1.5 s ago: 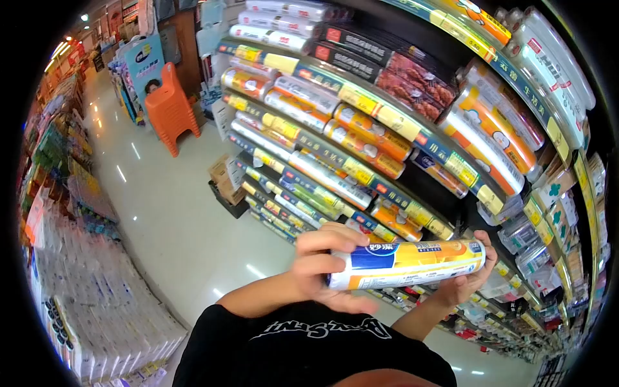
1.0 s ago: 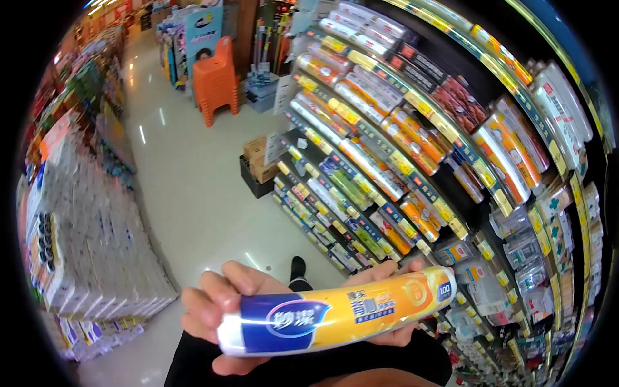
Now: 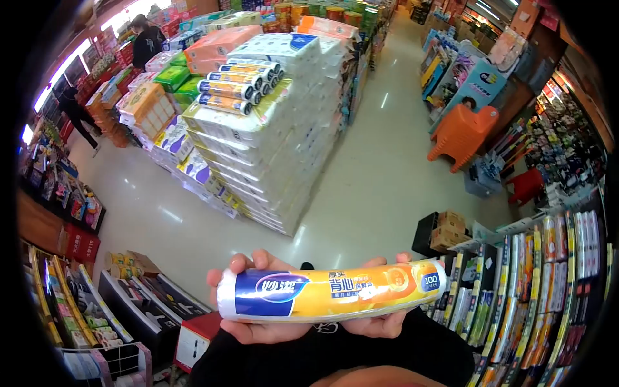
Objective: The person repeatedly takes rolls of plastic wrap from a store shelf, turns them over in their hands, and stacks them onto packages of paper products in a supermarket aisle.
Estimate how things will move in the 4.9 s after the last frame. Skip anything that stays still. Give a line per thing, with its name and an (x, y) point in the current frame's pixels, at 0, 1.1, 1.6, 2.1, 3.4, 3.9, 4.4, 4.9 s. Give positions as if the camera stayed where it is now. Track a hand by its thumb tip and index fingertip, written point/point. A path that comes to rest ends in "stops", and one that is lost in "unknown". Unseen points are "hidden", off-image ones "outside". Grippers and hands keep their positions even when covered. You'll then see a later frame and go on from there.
yellow and blue plastic wrap roll: (331, 292) (234, 66) (240, 56) (242, 57) (241, 39) (249, 53) (253, 50) (255, 51)
yellow and blue plastic wrap roll: (251, 65) (251, 65) (251, 65) (251, 65) (236, 52) (247, 61) stops
yellow and blue plastic wrap roll: (233, 78) (233, 78) (233, 78) (233, 78) (233, 78) (241, 67) stops
left hand: (219, 336)/(204, 288) (205, 61)/(202, 61) (220, 52)/(222, 54) (206, 67)/(211, 65) (215, 42)/(208, 33) (225, 53)/(214, 45) stops
right hand: (403, 315)/(443, 263) (254, 77)/(275, 68) (255, 60)/(269, 57) (259, 68)/(274, 64) (237, 45)/(249, 40) (250, 55)/(269, 49) (251, 57)/(277, 48) (250, 57)/(274, 52)

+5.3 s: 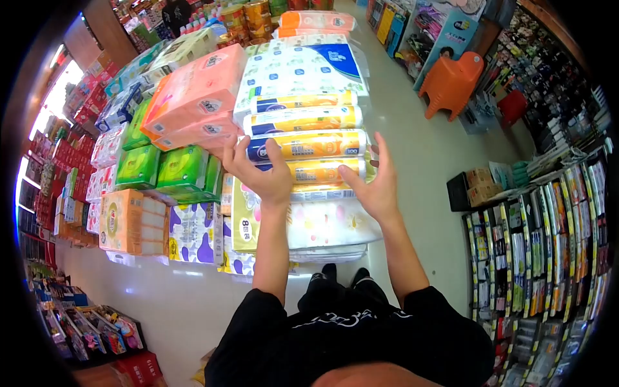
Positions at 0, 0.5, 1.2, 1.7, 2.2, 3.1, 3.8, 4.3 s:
yellow and blue plastic wrap roll: (306, 145) (307, 169) stops
yellow and blue plastic wrap roll: (308, 172) (313, 188) (311, 197) stops
yellow and blue plastic wrap roll: (308, 193) (320, 213) (319, 226) (449, 226) (529, 289) (564, 308) (579, 300) (581, 295)
left hand: (270, 142)/(244, 135) (307, 194)/(273, 179) (282, 220)/(257, 216) (427, 224)/(406, 201) (526, 277)/(531, 260) (569, 292)/(573, 286) (580, 298)/(584, 287) (580, 300)/(582, 294)
right hand: (342, 170)/(377, 136) (353, 234)/(380, 186) (354, 251)/(375, 214) (465, 251)/(490, 230) (530, 307)/(539, 310) (561, 322)/(563, 330) (577, 310)/(578, 317) (579, 301)/(581, 302)

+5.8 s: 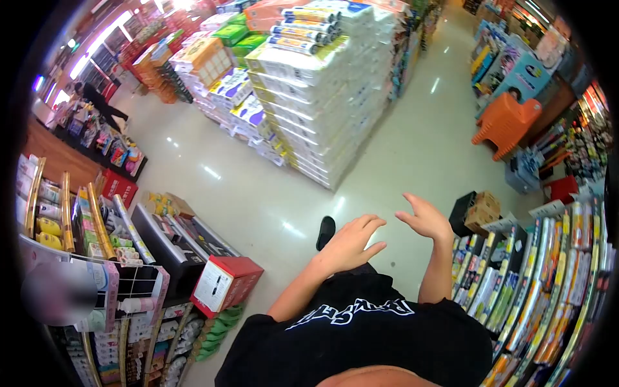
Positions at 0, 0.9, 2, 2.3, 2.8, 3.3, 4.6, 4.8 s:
yellow and blue plastic wrap roll: (298, 34) (298, 34) (293, 22) (325, 66) (379, 327) (449, 380) outside outside
left hand: (383, 245)/(383, 223) (291, 130)/(284, 115) (274, 23)/(259, 16) (285, 73)/(269, 46) (347, 272)/(385, 233) (460, 355)/(493, 318) outside/(532, 386) (517, 386)/(525, 383)
right hand: (399, 214)/(407, 196) (297, 107)/(302, 98) (302, 29)/(329, 29) (328, 59)/(385, 79) outside outside outside outside

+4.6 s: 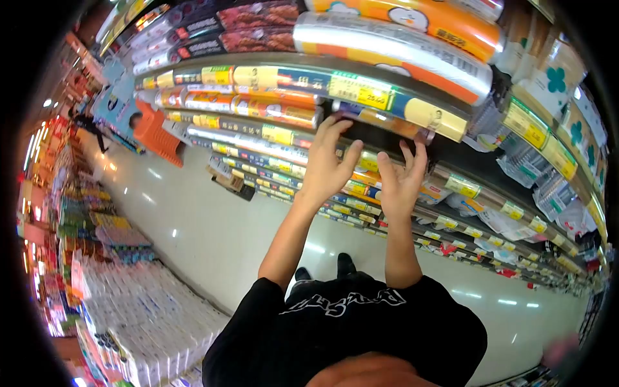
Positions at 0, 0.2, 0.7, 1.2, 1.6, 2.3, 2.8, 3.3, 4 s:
left hand: (356, 144)/(348, 124) (336, 181)/(330, 161) (212, 305)/(199, 293) (189, 368)/(186, 363) (236, 369)/(236, 364) (220, 370)/(226, 369) (204, 375)/(209, 374) (183, 381)/(187, 380) (178, 384)/(182, 382)
right hand: (379, 157)/(413, 138) (345, 173)/(371, 144) (187, 314)/(182, 284) outside/(165, 376) outside outside/(141, 386) outside/(132, 382) (119, 366)/(115, 359) (127, 369)/(119, 359)

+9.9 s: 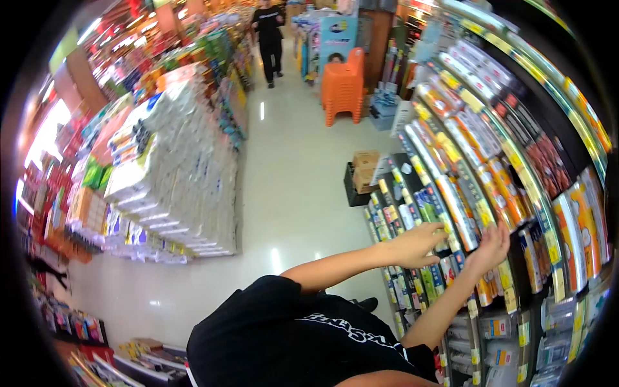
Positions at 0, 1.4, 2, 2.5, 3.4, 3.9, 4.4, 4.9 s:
left hand: (435, 261)/(445, 237) (137, 195)/(128, 193) (113, 168)/(108, 166) (106, 141)/(104, 139) (111, 141)/(113, 135) stops
right hand: (495, 225)/(503, 224) (128, 172)/(134, 164) (125, 139)/(135, 129) (126, 127)/(136, 118) (129, 128)/(133, 120) stops

